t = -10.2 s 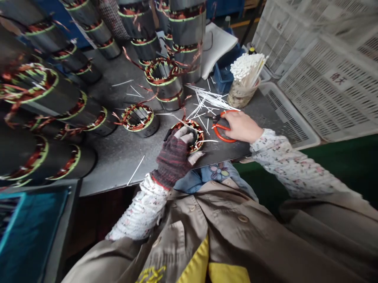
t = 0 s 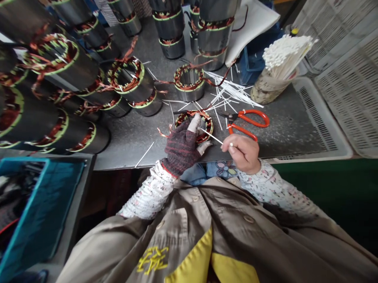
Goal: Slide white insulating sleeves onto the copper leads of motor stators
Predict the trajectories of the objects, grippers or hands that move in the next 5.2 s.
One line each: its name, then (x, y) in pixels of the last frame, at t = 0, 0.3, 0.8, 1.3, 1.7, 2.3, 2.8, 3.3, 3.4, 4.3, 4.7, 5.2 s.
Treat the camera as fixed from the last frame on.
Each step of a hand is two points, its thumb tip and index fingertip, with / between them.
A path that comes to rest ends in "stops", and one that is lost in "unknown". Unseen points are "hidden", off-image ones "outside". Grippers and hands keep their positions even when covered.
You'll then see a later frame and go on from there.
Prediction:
copper-wound motor stator: (194, 128) (194, 128) (195, 128) (194, 128) (194, 128) (197, 128) (202, 130) (205, 128) (205, 129) (199, 128) stops
thin white plastic strip: (214, 138) (218, 145) (220, 146) (209, 138) (208, 140) (217, 138) (213, 122) (208, 116) (209, 115) hidden hidden hidden
thin white plastic strip: hidden hidden hidden hidden hidden hidden hidden hidden hidden (256, 110) (224, 149) (216, 137)
left hand: (210, 142)/(200, 114) (209, 143)/(201, 115) (210, 142)/(202, 114) (205, 137)/(209, 133) (204, 139)/(210, 134) (211, 142)/(209, 141) (190, 143)/(200, 137) (204, 149)/(203, 146) (204, 147)/(202, 146) (214, 142)/(207, 138) (212, 143)/(209, 123) (207, 138)/(204, 121)
right hand: (229, 147)/(227, 156) (230, 153)/(229, 161) (234, 156)/(235, 165) (214, 139)/(211, 147) (207, 140)/(214, 147) (228, 132)/(227, 148) (217, 145)/(207, 141) (275, 77)/(275, 79) (275, 68)/(276, 70) (264, 109)/(265, 112) (239, 167)/(235, 172) (217, 138)/(216, 144)

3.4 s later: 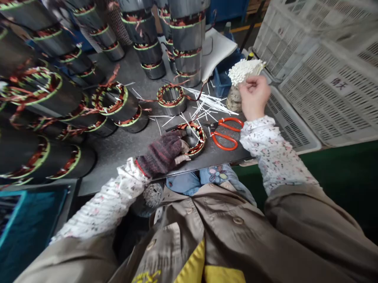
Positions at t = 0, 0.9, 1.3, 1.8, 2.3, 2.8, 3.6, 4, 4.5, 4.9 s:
red-handled scissors: (224, 131) (224, 131) (224, 131) (224, 131) (224, 131) (224, 131) (222, 133) (222, 135) (226, 141) (220, 151)
thin white plastic strip: hidden (228, 120) (207, 156) (199, 146) (196, 147) (201, 147) (195, 138) (187, 138) (187, 139) hidden
left hand: (190, 157)/(188, 156) (199, 151)/(192, 148) (197, 152)/(192, 135) (191, 149)/(187, 133) (194, 148)/(196, 143) (195, 149)/(193, 145) (200, 154)/(191, 141) (196, 160)/(184, 153) stops
right hand: (240, 84)/(241, 85) (233, 119)/(235, 121) (223, 171)/(219, 176) (200, 147)/(200, 153) (197, 147)/(201, 154) (206, 151)/(208, 162) (222, 137)/(218, 128) (217, 134)/(211, 123) (218, 142)/(212, 131) (214, 154)/(207, 146)

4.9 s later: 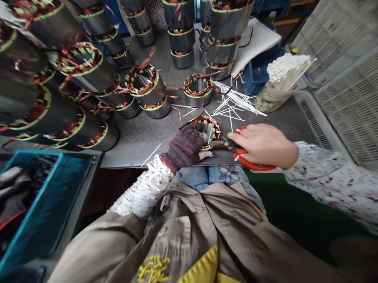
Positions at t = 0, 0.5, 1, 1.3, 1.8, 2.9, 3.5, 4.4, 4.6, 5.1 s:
copper-wound motor stator: (203, 134) (206, 134) (195, 133) (193, 136) (193, 136) hidden (112, 36) (129, 54) (126, 56) (128, 64)
red-handled scissors: (241, 149) (241, 135) stops
left hand: (213, 156)/(204, 144) (213, 156)/(205, 142) (210, 152)/(201, 138) (165, 95)/(151, 79) (155, 103)/(147, 96) unknown
right hand: (235, 151)/(228, 142) (241, 137)/(240, 127) (241, 139)/(241, 136) stops

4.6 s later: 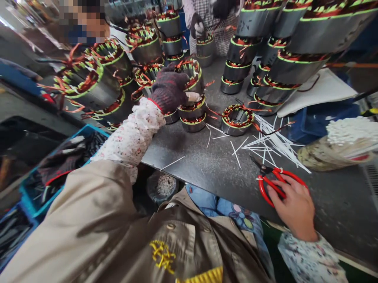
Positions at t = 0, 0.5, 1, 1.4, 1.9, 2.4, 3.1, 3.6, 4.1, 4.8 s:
copper-wound motor stator: (237, 120) (237, 120) (237, 125) (231, 157) (231, 164) (231, 168) (229, 165) stops
red-handled scissors: (274, 180) (274, 181) (281, 179) (276, 183) (286, 184) stops
thin white plastic strip: hidden hidden hidden hidden hidden hidden hidden hidden (362, 145) (274, 170)
left hand: (197, 98)/(185, 92) (228, 133)/(234, 113) (255, 141)/(243, 136) (234, 179)/(235, 164) (231, 185)/(232, 173) (226, 172)/(233, 169) (237, 184)/(236, 174) (236, 182)/(238, 177) (241, 181)/(240, 176) (239, 181)/(241, 160)
right hand: (268, 186)/(270, 183) (268, 185)/(269, 182) (277, 186)/(278, 182) (273, 185)/(273, 179) (238, 174)/(236, 175) (228, 183)/(236, 183) (259, 176)/(262, 177) (346, 164)/(345, 169) (353, 144)/(355, 145) (280, 182)/(278, 181)

